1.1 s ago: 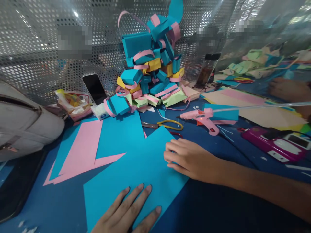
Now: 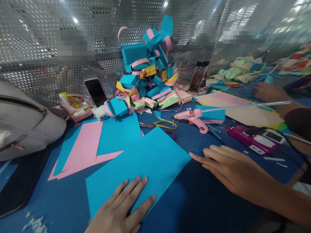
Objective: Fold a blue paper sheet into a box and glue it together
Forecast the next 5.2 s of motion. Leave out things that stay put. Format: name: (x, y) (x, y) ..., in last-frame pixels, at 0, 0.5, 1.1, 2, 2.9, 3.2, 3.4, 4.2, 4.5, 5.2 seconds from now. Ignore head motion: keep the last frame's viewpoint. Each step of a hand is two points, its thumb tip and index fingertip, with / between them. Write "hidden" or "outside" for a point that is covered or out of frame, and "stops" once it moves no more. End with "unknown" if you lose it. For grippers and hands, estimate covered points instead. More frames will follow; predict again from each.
blue paper sheet: (138, 175) (138, 173) (139, 170) (137, 175) (135, 182) (136, 178) (136, 180) (139, 203) (140, 204) (138, 210)
left hand: (133, 208)/(156, 196) (130, 211)/(156, 198) (157, 202)/(162, 192) (161, 207)/(181, 188) outside unknown
right hand: (203, 163)/(190, 156) outside/(157, 193) (193, 167)/(174, 160) (204, 167)/(175, 160) (202, 168)/(174, 161) (201, 170)/(173, 162) (200, 173)/(173, 164) unknown

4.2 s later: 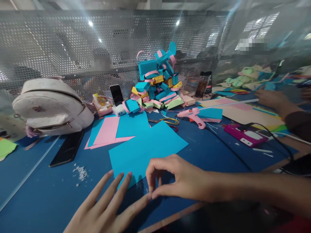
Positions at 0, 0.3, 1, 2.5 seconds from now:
blue paper sheet: (146, 153) (146, 152) (144, 159) (142, 154)
left hand: (125, 212)/(149, 194) (131, 217)/(150, 195) (135, 191)/(146, 176) (131, 192)/(145, 163)
right hand: (152, 202)/(150, 190) (153, 193)/(154, 181) (94, 159)/(88, 161) (160, 126)/(158, 126)

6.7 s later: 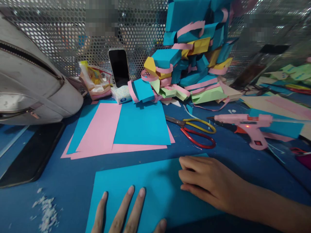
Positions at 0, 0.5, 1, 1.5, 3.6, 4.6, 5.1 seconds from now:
blue paper sheet: (155, 194) (156, 195) (154, 195) (153, 202) (165, 214) (164, 198) (176, 219)
right hand: (181, 183)/(193, 187) (181, 184)/(194, 188) (182, 183)/(192, 188) (190, 203)/(178, 193) outside outside/(253, 220) (209, 192)/(195, 178)

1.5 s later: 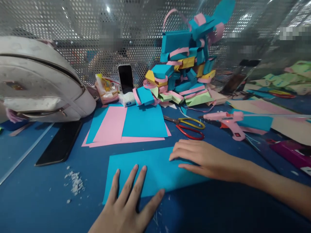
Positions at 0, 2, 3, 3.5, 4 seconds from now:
blue paper sheet: (154, 172) (162, 175) (162, 169) (169, 176) (167, 176)
left hand: (154, 217)/(166, 190) outside/(138, 200) unknown
right hand: (179, 170)/(172, 165) outside/(159, 197) (249, 193)/(223, 179) (191, 158)/(183, 153) (175, 166)/(169, 158)

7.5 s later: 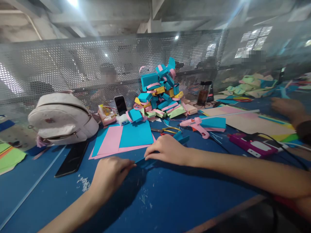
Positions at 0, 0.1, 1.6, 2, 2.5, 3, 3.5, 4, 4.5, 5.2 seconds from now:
blue paper sheet: (144, 161) (146, 159) (147, 157) (166, 193) (146, 184) (139, 168) (139, 168) (139, 170) (140, 172) (146, 184)
left hand: (133, 165)/(134, 166) (130, 165)/(131, 166) (102, 185)/(113, 171) (137, 164)/(148, 162) (125, 161)/(134, 156) (123, 181)/(138, 172) (121, 177)/(136, 168) (120, 180)/(137, 170) (119, 181)/(136, 171) (118, 178)/(137, 173)
right hand: (145, 157)/(146, 159) (151, 154)/(151, 156) (184, 137)/(181, 140) (162, 163)/(151, 159) (154, 183)/(139, 171) (155, 183)/(139, 173) (154, 182)/(139, 171) (141, 160)/(132, 151) (137, 154)/(129, 148) (177, 211)/(159, 201)

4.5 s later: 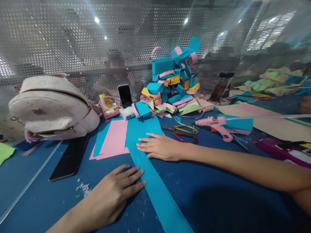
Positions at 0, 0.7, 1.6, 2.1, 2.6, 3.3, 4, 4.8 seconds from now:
blue paper sheet: (154, 183) (165, 203) (170, 205) (167, 200) (168, 200) (155, 190) (153, 170) (151, 166)
left hand: (128, 194)/(150, 183) (126, 190)/(151, 185) outside outside outside outside (187, 203)/(178, 206) (179, 178)/(180, 185)
right hand: (148, 158)/(138, 150) outside/(187, 231) outside outside outside outside (189, 210)/(185, 205) (184, 193)/(182, 184)

